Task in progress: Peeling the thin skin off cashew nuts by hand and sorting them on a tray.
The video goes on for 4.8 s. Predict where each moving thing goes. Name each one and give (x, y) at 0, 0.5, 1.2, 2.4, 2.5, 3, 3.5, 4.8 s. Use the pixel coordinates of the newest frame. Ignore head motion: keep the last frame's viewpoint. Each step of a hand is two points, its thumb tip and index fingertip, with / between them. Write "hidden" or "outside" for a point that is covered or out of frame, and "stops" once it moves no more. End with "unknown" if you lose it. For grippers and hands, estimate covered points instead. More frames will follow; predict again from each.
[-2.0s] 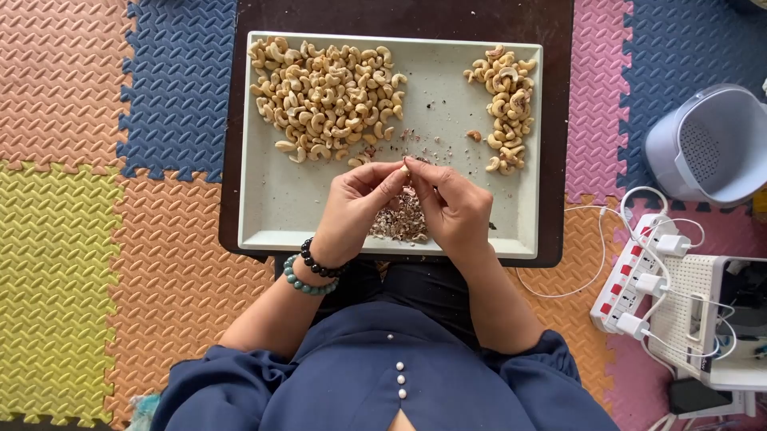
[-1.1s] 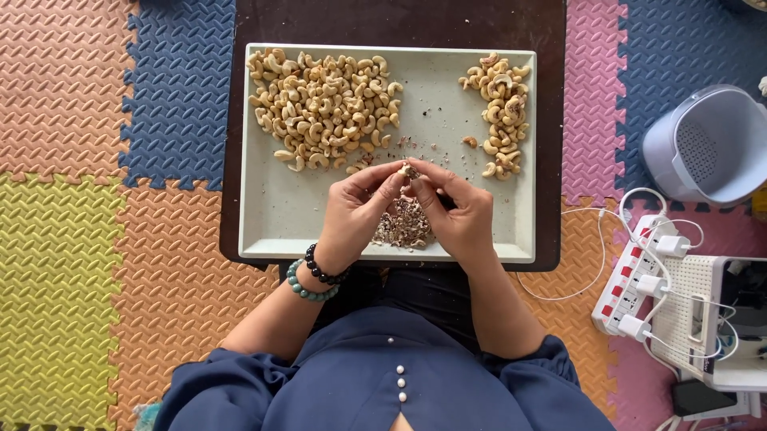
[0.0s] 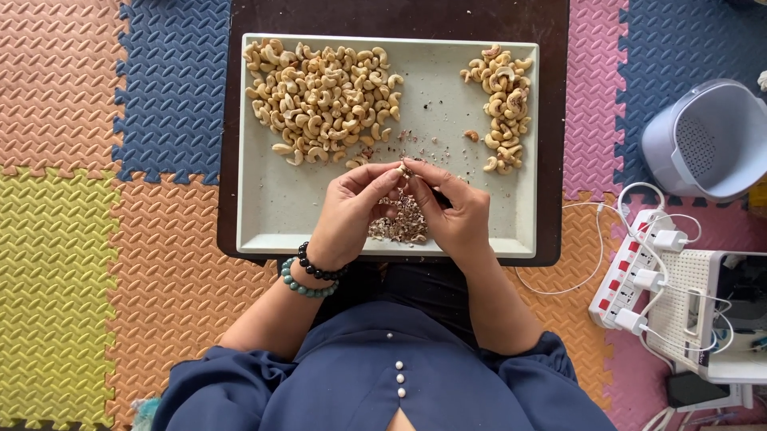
small black-handled peeling knife: (441, 198) (444, 198) (446, 199) (443, 202) (443, 203) (506, 160) (513, 148) (450, 191)
cashew nut: (403, 172) (403, 173) (405, 177) (403, 175) (405, 176) (359, 113) hidden hidden
left hand: (393, 173)/(402, 165) (392, 174)/(402, 167) (397, 179)/(402, 170) (402, 180)/(403, 170) (402, 182)/(403, 172) (357, 115)/(358, 108) (414, 156)/(420, 144) (391, 157)/(406, 151)
right hand: (413, 178)/(407, 162) (411, 178)/(407, 166) (410, 180)/(403, 171) (416, 181)/(406, 168) (419, 179)/(408, 169) (484, 138)/(485, 110) (486, 136)/(484, 90) (417, 173)/(413, 159)

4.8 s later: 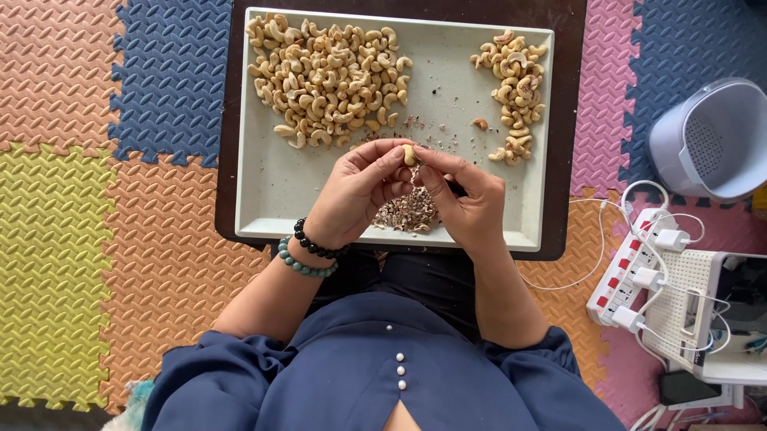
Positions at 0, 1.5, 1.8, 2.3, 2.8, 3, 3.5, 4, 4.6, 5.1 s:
left hand: (395, 150)/(410, 144) (405, 172)/(403, 150) (401, 172)/(400, 154) (391, 149)/(393, 134) (394, 162)/(400, 150) (397, 166)/(401, 155) (395, 156)/(399, 144) (393, 171)/(402, 162) (396, 166)/(400, 149) (411, 170)/(404, 153)
right hand: (422, 168)/(418, 153) (410, 177)/(410, 152) (413, 169)/(409, 150) (414, 164)/(405, 152) (411, 168)/(405, 148) (412, 171)/(405, 157) (416, 164)/(407, 144) (416, 169)/(407, 159) (417, 173)/(410, 164) (425, 166)/(416, 154)

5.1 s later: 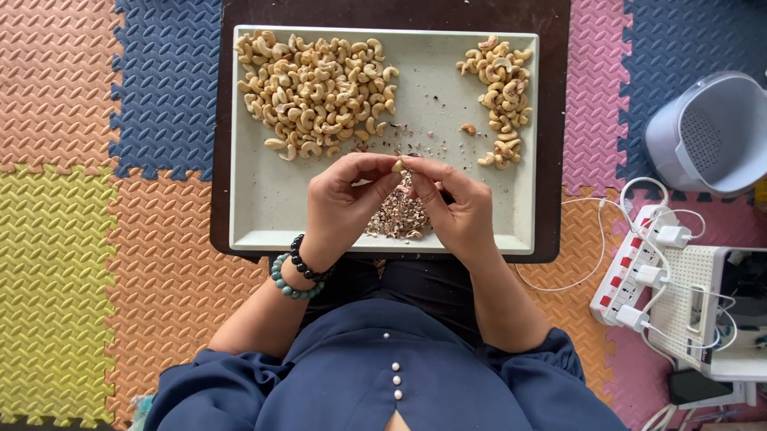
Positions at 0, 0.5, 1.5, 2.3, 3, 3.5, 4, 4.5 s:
small black-handled peeling knife: (445, 194) (535, 159) (461, 174) (440, 191) (439, 186) (436, 191) (440, 192) (436, 197)
cashew nut: (398, 166) (360, 112) hidden hidden hidden hidden hidden hidden
cashew nut with brown skin patches: hidden hidden (420, 154) (397, 158) (399, 158) (396, 167) stops
left hand: (400, 178)/(392, 161) (362, 123)/(350, 92) (409, 159)/(414, 144) (399, 171)/(393, 142) (399, 174)/(396, 144) (393, 179)/(393, 153) stops
right hand: (413, 174)/(403, 162) (498, 145)/(511, 103) (426, 161)/(449, 117) (410, 174)/(405, 154) (409, 167)/(406, 149) (408, 171)/(401, 161) (412, 174)/(405, 159) (401, 179)/(399, 163)

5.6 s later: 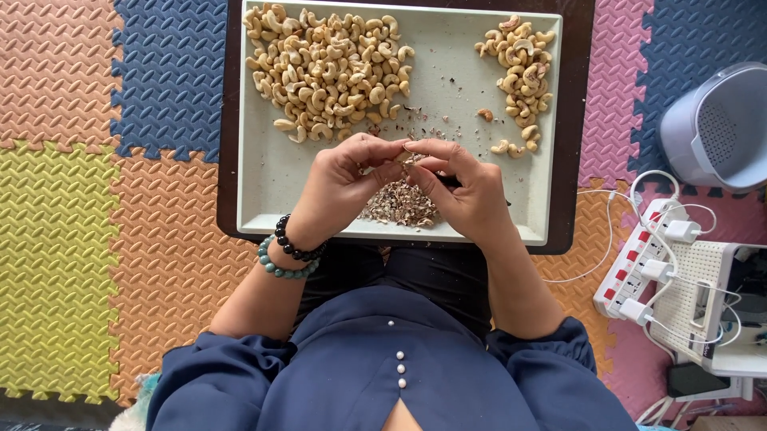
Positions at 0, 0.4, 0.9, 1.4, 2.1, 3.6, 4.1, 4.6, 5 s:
small black-handled peeling knife: (449, 180) (457, 180) (455, 177) (459, 174) (446, 184) (464, 166) (472, 162) (453, 186) (449, 186)
left hand: (404, 167)/(404, 144) (400, 163)/(401, 146) (397, 160)/(404, 141) (392, 152)/(407, 150) (389, 154)/(399, 150) (409, 163)/(410, 154) (392, 151)/(397, 135) (397, 157)/(402, 143) (400, 159)/(400, 135)
right hand: (409, 167)/(408, 144) (417, 157)/(403, 138) (424, 158)/(415, 143) (431, 149)/(421, 136) (410, 167)/(405, 154) (416, 167)/(437, 125) (425, 158)/(451, 110) (417, 168)/(414, 153) (413, 169)/(408, 152)

